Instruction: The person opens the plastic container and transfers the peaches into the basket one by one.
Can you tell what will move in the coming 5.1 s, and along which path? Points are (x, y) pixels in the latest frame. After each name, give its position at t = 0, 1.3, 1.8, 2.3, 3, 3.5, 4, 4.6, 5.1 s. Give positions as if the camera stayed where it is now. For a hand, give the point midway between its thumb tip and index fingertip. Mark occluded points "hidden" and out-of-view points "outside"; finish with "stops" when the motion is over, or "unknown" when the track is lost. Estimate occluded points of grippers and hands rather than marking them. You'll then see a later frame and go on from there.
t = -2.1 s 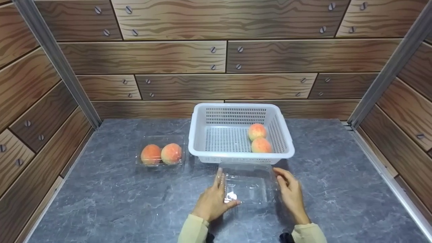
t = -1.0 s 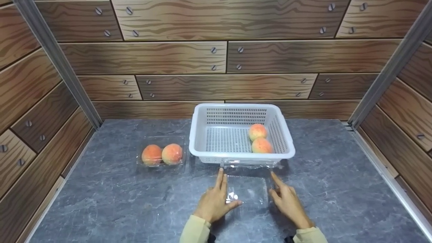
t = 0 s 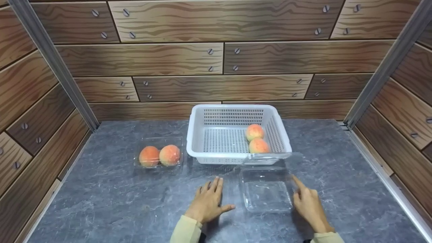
clear plastic clamshell container: (267, 188) (304, 185) (322, 178) (323, 174) (319, 163) stops
left hand: (234, 193) (210, 164) (210, 164) (211, 164) (211, 164) (211, 164) (208, 165) (202, 168) unknown
right hand: (299, 185) (335, 185) (354, 178) (345, 181) (340, 176) (343, 172) (333, 171) (306, 167) (289, 167)

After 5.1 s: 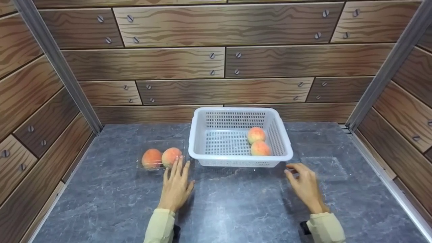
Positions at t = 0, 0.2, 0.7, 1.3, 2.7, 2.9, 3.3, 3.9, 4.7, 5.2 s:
right hand: (290, 170) (285, 170) (278, 168) (267, 169) (219, 173) (212, 173) (199, 171) (188, 171) (185, 169) (184, 169)

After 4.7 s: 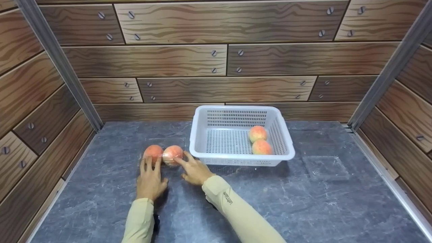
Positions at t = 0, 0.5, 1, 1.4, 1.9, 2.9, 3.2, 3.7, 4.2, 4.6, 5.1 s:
left hand: (172, 169) (172, 169) (170, 168) (166, 167) (164, 168) (165, 169) (164, 169) (162, 170) (160, 168) stops

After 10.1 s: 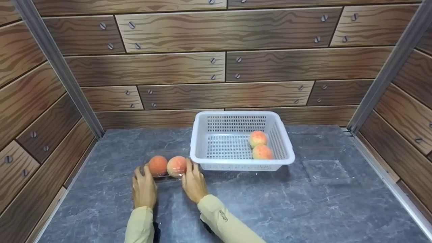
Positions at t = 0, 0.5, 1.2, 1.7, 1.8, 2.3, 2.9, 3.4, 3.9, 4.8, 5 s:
left hand: (158, 174) (159, 175) (155, 171) (150, 171) (149, 171) (149, 170) (154, 170) (157, 172) (162, 171) (167, 169) (167, 169)
right hand: (193, 168) (193, 167) (194, 168) (194, 169) (194, 168) (194, 168) (193, 168) (193, 170) (204, 172) (247, 154) (264, 148)

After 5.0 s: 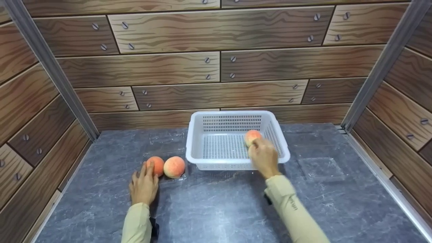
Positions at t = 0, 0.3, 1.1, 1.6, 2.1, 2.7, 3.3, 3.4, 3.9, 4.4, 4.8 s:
orange-red peach: (155, 167) (154, 167) (159, 165) (159, 165) (160, 165) (159, 165) (160, 162) (160, 159) (161, 153) (162, 148) (157, 148)
left hand: (163, 170) (163, 169) (167, 169) (167, 168) (170, 166) (172, 166) (172, 163) (172, 161) (172, 154) (173, 150) (169, 150)
right hand: (259, 147) (281, 141) (286, 144) stops

